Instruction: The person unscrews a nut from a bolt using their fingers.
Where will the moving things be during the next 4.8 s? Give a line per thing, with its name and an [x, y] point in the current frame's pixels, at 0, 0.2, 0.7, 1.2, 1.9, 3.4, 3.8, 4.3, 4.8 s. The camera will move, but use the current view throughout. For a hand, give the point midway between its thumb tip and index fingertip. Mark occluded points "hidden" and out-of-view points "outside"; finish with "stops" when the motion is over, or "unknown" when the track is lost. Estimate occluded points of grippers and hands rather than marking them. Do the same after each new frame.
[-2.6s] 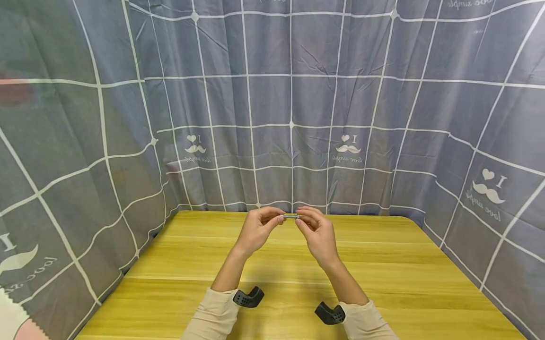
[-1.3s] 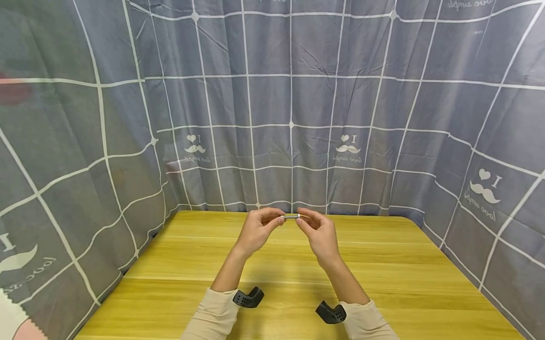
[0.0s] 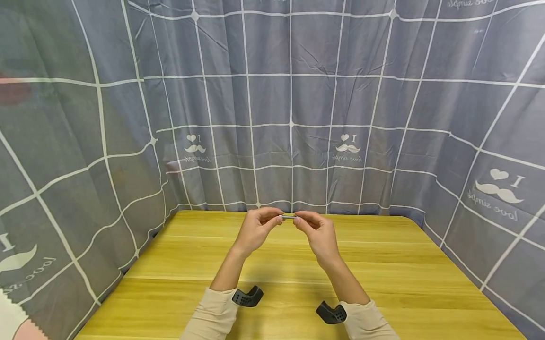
silver metal bolt: [288, 216] [289, 216] [289, 216] [289, 216] [289, 216] [279, 224] [273, 231] [267, 243] [268, 244]
small silver nut: [295, 217] [298, 216] [298, 216] [298, 217] [297, 216] [321, 226] [331, 235] [335, 245] [334, 249]
left hand: [280, 217] [281, 218] [281, 218] [281, 218] [281, 217] [271, 227] [267, 233] [259, 244] [261, 244]
right hand: [292, 218] [293, 216] [293, 217] [293, 217] [293, 217] [317, 227] [327, 236] [333, 246] [331, 251]

